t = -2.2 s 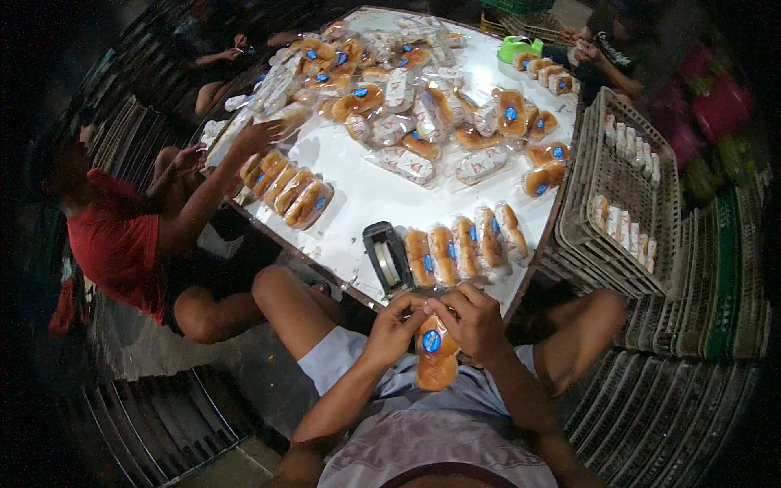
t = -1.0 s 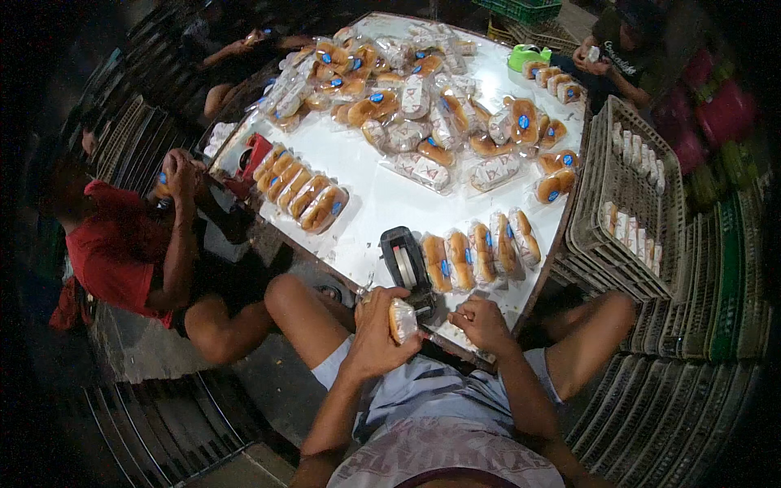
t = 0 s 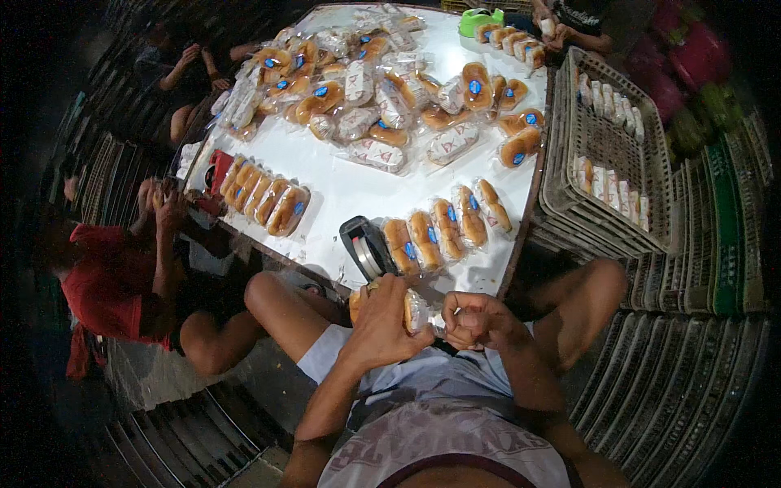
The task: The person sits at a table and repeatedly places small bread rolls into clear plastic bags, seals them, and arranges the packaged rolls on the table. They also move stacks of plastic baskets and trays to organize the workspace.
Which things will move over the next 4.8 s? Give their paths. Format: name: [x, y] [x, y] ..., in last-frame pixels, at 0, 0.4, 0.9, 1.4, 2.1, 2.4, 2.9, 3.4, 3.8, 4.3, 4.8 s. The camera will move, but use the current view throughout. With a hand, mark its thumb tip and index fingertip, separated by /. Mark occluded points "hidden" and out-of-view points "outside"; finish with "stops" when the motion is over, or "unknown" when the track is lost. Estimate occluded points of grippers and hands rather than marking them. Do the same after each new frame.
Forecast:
bagged bread roll with blue sticker: [395, 309] [391, 313] [387, 312] [379, 316] [348, 314] [366, 308] [417, 329] [494, 174] [498, 192] [506, 197] [506, 197]
left hand: [425, 331]/[410, 287] [424, 332]/[410, 286] [415, 328]/[406, 284] [391, 331]/[382, 288] [362, 325]/[342, 289] [379, 323]/[362, 283] [423, 350]/[428, 312] [379, 283]/[377, 274] [388, 295]/[387, 286] [422, 299]/[429, 289] [419, 318]/[424, 311]
right hand: [469, 317]/[450, 327] [432, 323]/[434, 326] [438, 321]/[447, 322] [427, 300]/[428, 292] [387, 301]/[399, 286] [424, 298]/[433, 286] [412, 345]/[417, 288] [482, 191]/[514, 163] [469, 225]/[494, 191] [443, 319]/[429, 302] [434, 339]/[423, 323]

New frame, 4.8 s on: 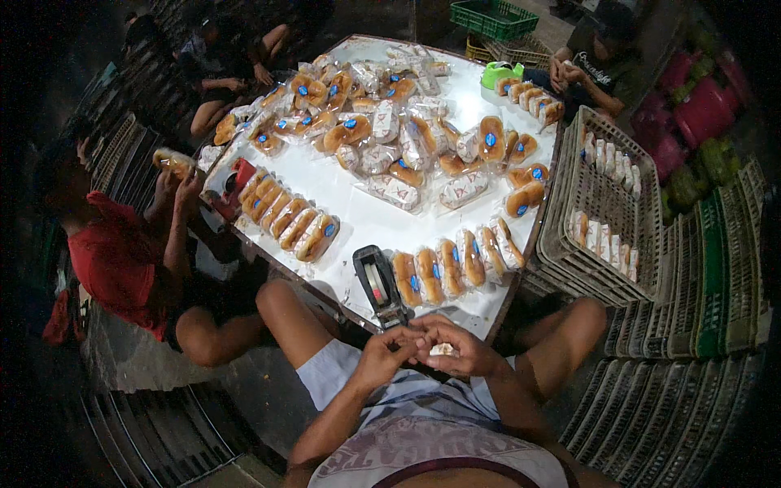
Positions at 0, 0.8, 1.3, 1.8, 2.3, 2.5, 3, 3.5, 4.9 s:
bunch of four bagged rolls: [300, 227] [300, 227] [300, 227] [300, 227] [300, 227] [300, 227] [300, 227] [286, 224] [612, 206]
left hand: [419, 343]/[423, 338] [418, 322]/[412, 319] [422, 319]/[423, 319] [420, 325]/[421, 316] [422, 320]/[431, 303] [401, 307]/[409, 299] [319, 253]/[316, 246] [275, 202]/[264, 192] [593, 197]/[614, 171]
right hand: [430, 363]/[422, 347] [467, 296]/[445, 286] [429, 319]/[426, 312] [434, 319]/[431, 318] [473, 313]/[479, 308] [593, 306]/[595, 305] [618, 309]/[627, 306] [316, 244]/[304, 228] [617, 246]/[630, 217]

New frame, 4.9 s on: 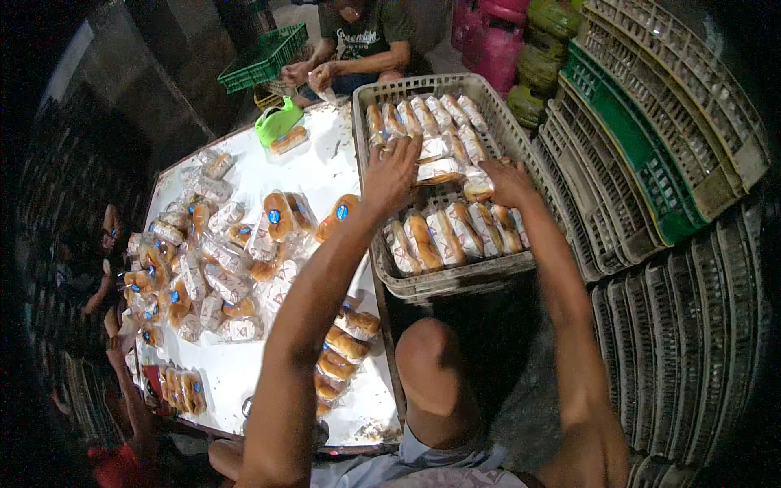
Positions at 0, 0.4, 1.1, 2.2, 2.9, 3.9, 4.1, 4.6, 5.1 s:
bagged bread roll with blue sticker: [343, 248] [343, 248] [342, 254] [340, 482] [348, 457] [322, 439] [323, 451] [323, 466] [322, 469]
left hand: [414, 185]/[416, 139] [407, 249]/[397, 207] [302, 453]/[284, 438] [287, 466]/[306, 427] [323, 434]/[346, 429] [311, 473]/[294, 442] [296, 450]/[286, 431] [268, 436]/[268, 427] [313, 455]/[308, 448]
right hand: [492, 198]/[486, 157] [500, 184]/[508, 149] [340, 245]/[327, 230] [319, 447]/[341, 444] [343, 453]/[337, 392] [331, 458]/[317, 425] [320, 461]/[315, 431] [306, 440]/[299, 422] [309, 436]/[312, 431]

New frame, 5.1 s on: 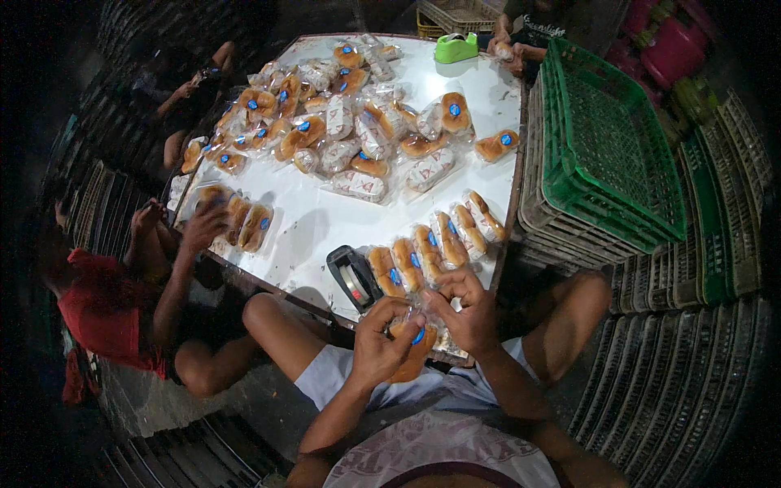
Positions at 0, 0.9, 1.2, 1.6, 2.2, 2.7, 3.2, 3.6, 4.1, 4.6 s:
bagged bread roll with blue sticker: [486, 216] [486, 216] [486, 216] [486, 216] [486, 216] [486, 216] [486, 216] [480, 216] [474, 235] [476, 222]
bagged bread roll with blue sticker: [411, 345] [382, 361] [341, 342] [354, 334] [422, 295] [493, 202] [493, 198] [493, 205] [483, 228] [491, 213]
row of bagged rolls: [427, 251] [427, 251] [427, 251] [427, 251] [427, 251] [427, 251] [436, 247] [435, 249] [435, 249] [438, 238]
left hand: [422, 322]/[416, 314] [404, 370]/[379, 330] [366, 347]/[334, 312] [374, 345]/[352, 303] [373, 305]/[377, 288] [419, 275]/[400, 268] [438, 271]/[405, 253] [423, 262]/[391, 248] [426, 257]/[382, 240] [417, 257]/[376, 233]
right hand: [429, 299]/[433, 296] [386, 350]/[390, 311] [373, 310]/[378, 315] [403, 324]/[413, 326] [432, 293]/[431, 272] [474, 230]/[491, 193] [467, 245]/[486, 197] [464, 246]/[485, 203] [459, 241]/[473, 213] [452, 254]/[478, 208]

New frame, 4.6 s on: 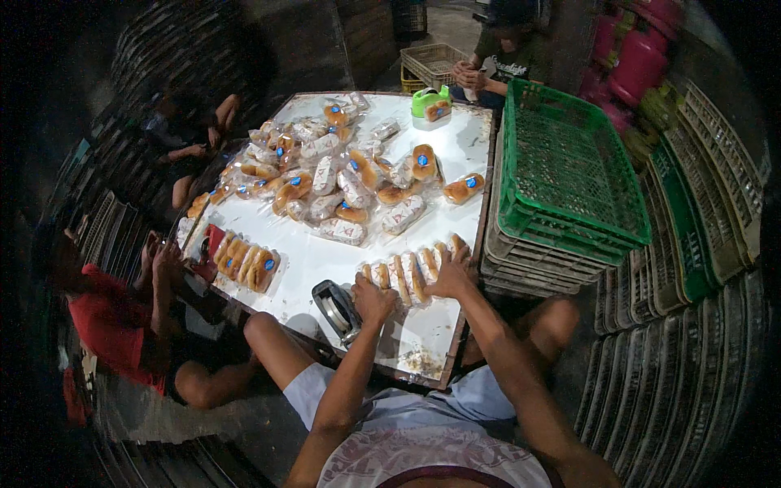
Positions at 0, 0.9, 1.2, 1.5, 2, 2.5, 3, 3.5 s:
bagged bread roll with blue sticker: [443, 259] [598, 128] [601, 207] stops
bagged bread roll with blue sticker: [459, 250] [615, 118] [611, 206] [613, 214] stops
row of bagged rolls: [411, 276] [534, 118] [573, 198] [561, 197] stops
bagged roll with white printed wrapper: [342, 231] [342, 231] [342, 231] [342, 231] [342, 231] [342, 231] [342, 228] [372, 248]
left hand: [394, 293]/[357, 273] [515, 143]/[479, 91] [564, 199]/[544, 169] [542, 243]/[536, 217] [356, 356]/[349, 345] [357, 357]/[352, 343] [363, 245]/[353, 230] [372, 254]/[355, 238]
right hand: [425, 290]/[448, 247] [563, 156]/[606, 120] [594, 207]/[612, 202] [604, 201]/[618, 199] [604, 195]/[618, 183] [558, 189]/[557, 179] [590, 196]/[610, 183] [453, 307]/[437, 308]

